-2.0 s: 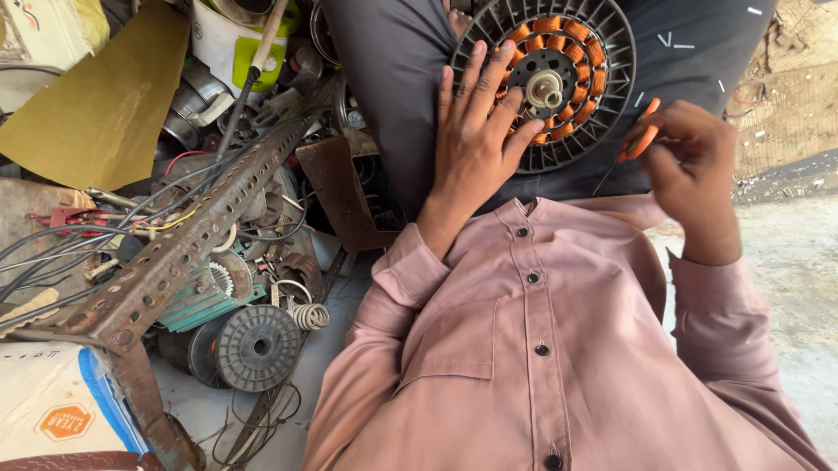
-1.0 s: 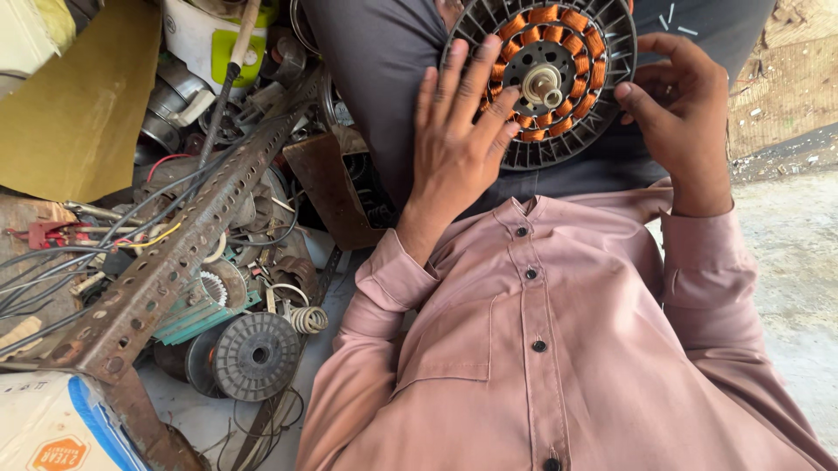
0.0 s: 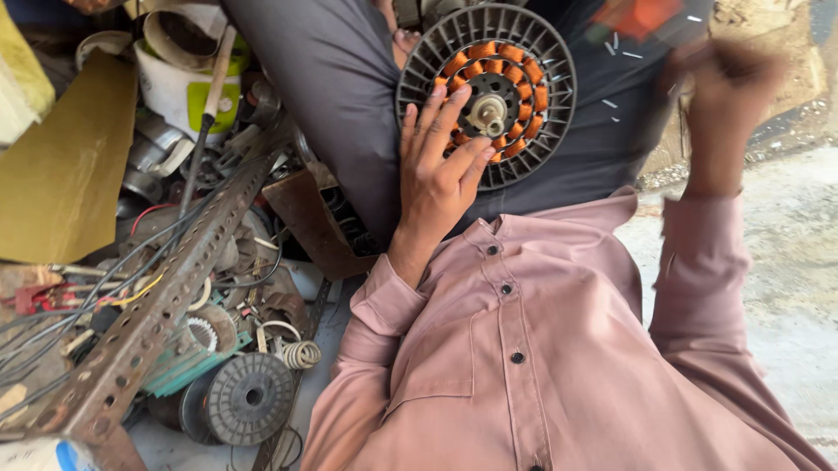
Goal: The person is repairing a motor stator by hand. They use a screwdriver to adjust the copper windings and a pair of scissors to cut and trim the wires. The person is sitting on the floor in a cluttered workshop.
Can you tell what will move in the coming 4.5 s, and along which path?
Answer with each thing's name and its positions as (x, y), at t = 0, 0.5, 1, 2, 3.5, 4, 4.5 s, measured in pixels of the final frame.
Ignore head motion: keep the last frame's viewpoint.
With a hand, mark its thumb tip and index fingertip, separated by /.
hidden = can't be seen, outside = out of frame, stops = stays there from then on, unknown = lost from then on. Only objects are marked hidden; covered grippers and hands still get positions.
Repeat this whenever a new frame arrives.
orange-handled scissors: (638, 16) hidden hidden (570, 65) stops
copper-wound motor stator: (488, 103) (492, 106) (496, 109) (490, 98) (505, 97) (492, 79) (491, 93)
left hand: (489, 150)/(486, 143) (492, 151)/(485, 146) (485, 146)/(479, 142) (477, 140)/(477, 136) (523, 132)/(526, 98) (478, 137)/(469, 126) (503, 136)/(498, 124)
right hand: (699, 38)/(700, 51) (816, 11)/outside unknown

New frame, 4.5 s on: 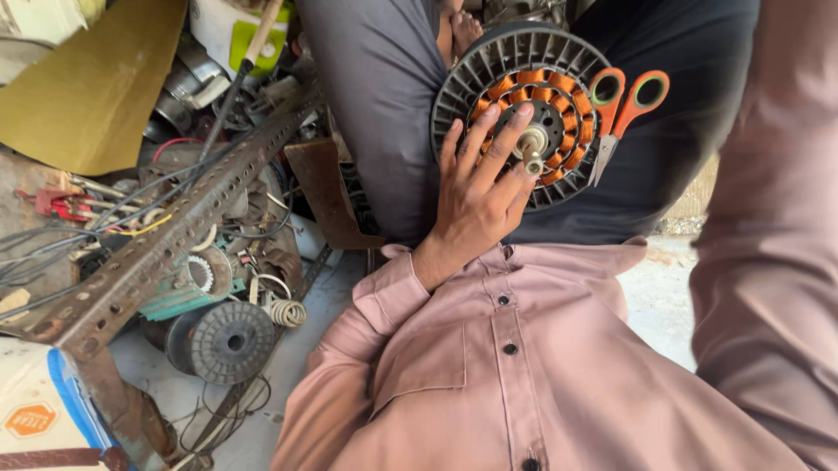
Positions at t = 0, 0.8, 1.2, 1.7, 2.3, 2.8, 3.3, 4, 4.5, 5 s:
blue-handled screwdriver: hidden (638, 201) (635, 190) (632, 162) (642, 140) (696, 96) (632, 120) (607, 110) (675, 109) (684, 149)
copper-wound motor stator: (532, 128) (520, 124) (521, 126) (521, 125) (523, 128) (525, 129) (525, 124) (528, 131) (518, 131) (509, 130)
left hand: (532, 172)/(531, 159) (508, 173)/(505, 163) (519, 176)/(515, 166) (521, 175)/(521, 162) (529, 187)/(525, 171) (528, 187)/(517, 184) (540, 193)/(540, 184) (537, 199)/(537, 198) (541, 178)/(549, 171) (515, 184)/(512, 172)
right hand: (722, 19)/outside (605, 189)/(630, 188) (613, 181)/(642, 178) (612, 155)/(634, 150) (630, 142)/(636, 128) (680, 80)/(727, 30) (600, 131)/(655, 85) (583, 129)/(628, 93) (639, 123)/(700, 88) (652, 148)/(693, 133)

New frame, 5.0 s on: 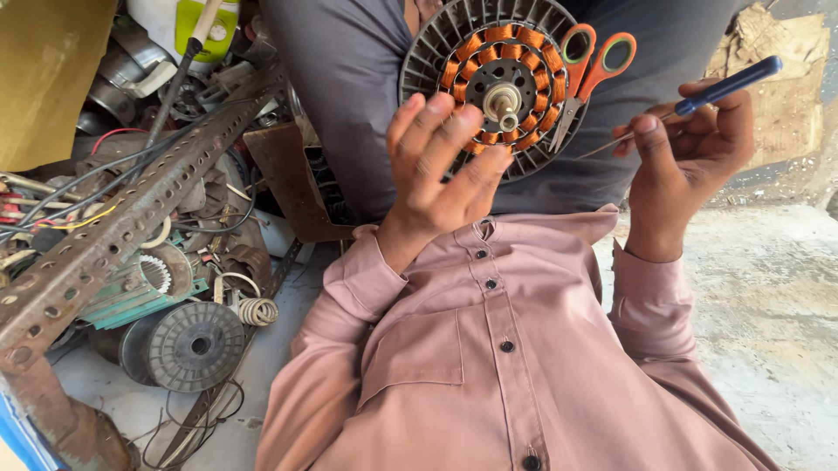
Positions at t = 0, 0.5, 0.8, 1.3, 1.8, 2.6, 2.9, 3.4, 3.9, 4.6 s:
blue-handled screwdriver: (681, 109) (641, 132) (539, 141) (652, 166) (626, 197) (617, 162) (685, 106) outside outside outside
copper-wound motor stator: (503, 89) (509, 92) (509, 99) (513, 100) (510, 107) (516, 110) (512, 106) (522, 95) (530, 69) (526, 56)
left hand: (509, 150)/(506, 137) (524, 133)/(527, 126) (509, 153)/(501, 136) (514, 150)/(505, 150) (503, 156)/(495, 148) (489, 171)/(484, 159) (454, 148)/(442, 122) (515, 57)/outside (515, 13)/outside (514, 0)/outside
right hand: (647, 110)/(688, 92) (602, 131)/(615, 125) (540, 134)/(551, 120) (611, 129)/(620, 130) (631, 171)/(613, 160) (611, 133)/(613, 141) (676, 86)/(668, 96) outside outside outside

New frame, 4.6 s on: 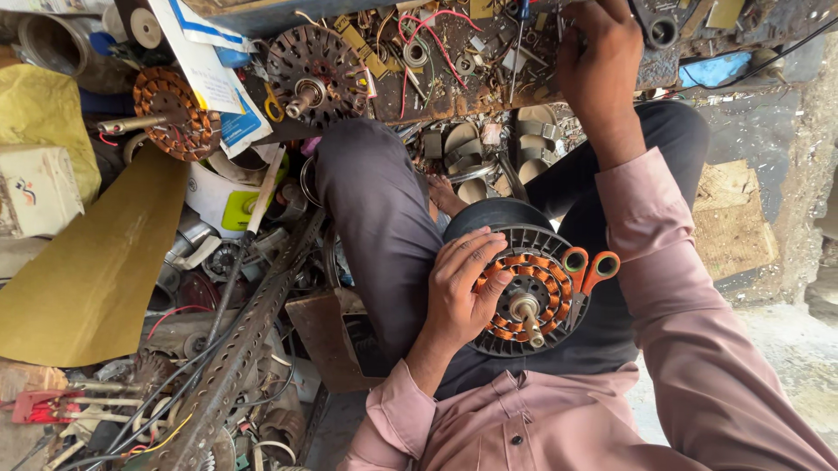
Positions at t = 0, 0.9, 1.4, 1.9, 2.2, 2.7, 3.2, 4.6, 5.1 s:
copper-wound motor stator: (524, 297) (521, 297) (521, 307) (520, 323) (525, 304) stops
left hand: (511, 269)/(503, 240) (511, 270)/(502, 243) (513, 274)/(502, 254) (503, 329)/(491, 325) (534, 358)/(523, 347) (526, 370)/(516, 361) (522, 363)/(514, 355) (529, 354)/(519, 344) (548, 356)/(535, 352)
right hand: (574, 37)/(565, 19) (574, 52)/(568, 41) (558, 118)/(559, 103) unknown

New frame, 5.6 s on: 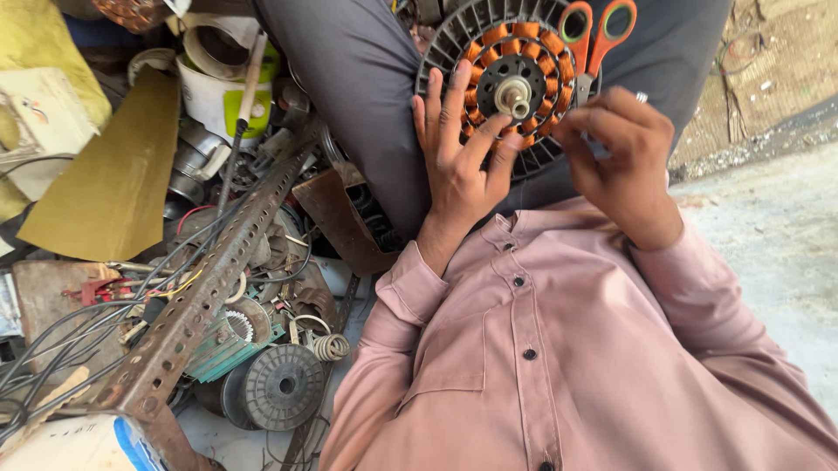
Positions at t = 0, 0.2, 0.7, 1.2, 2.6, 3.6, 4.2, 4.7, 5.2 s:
copper-wound motor stator: (513, 86) (498, 92) (502, 93) (496, 92) (372, 120) (471, 103) (506, 83) (481, 88) (491, 87)
left hand: (518, 133)/(510, 116) (528, 135)/(519, 120) (503, 154)/(491, 143) (527, 142)/(522, 133) (333, 134)/(347, 103) (417, 88)/(448, 76) (382, 112)/(408, 60) (427, 89)/(426, 42) (478, 75)/(484, 47)
right hand: (562, 127)/(565, 125) (568, 118)/(573, 112) (560, 98)/(571, 88) (538, 128)/(540, 120) (552, 151)/(553, 151) (583, 83)/(579, 48) (615, 11)/outside (523, 138)/(511, 116) (569, 134)/(575, 133)

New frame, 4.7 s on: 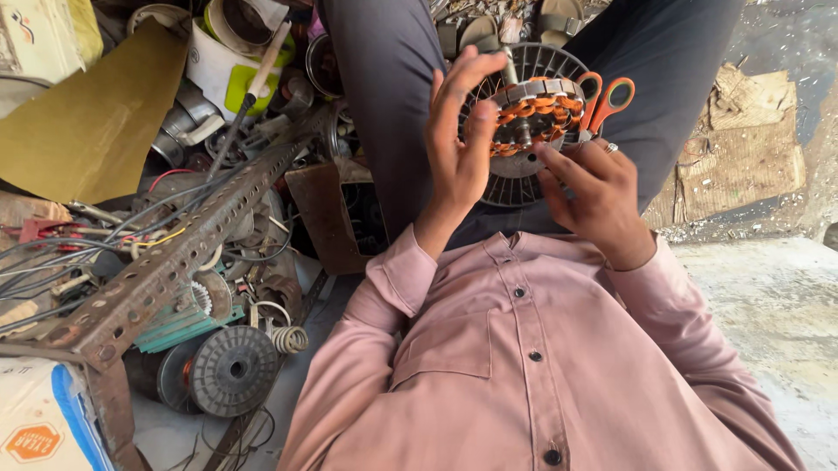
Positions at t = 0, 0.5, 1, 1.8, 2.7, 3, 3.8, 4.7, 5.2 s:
copper-wound motor stator: (526, 114) (537, 115) (537, 121) (541, 101) (532, 95) (540, 92) (592, 100) (591, 105) (594, 91)
left hand: (486, 101)/(491, 62) (529, 102)/(538, 80) (478, 136)/(484, 115) (558, 146)/(541, 116) (528, 130)/(525, 123) (528, 114)/(522, 107) (583, 86)/(568, 96) (562, 142)/(587, 135) (568, 139)/(579, 128)
right hand: (546, 168)/(543, 145) (582, 175)/(590, 174) (553, 148)/(556, 140) (545, 134)/(558, 116) (573, 110)/(582, 111) (579, 118)/(590, 112) (588, 145)/(598, 140) (592, 107)/(588, 73) (591, 99)/(586, 74)

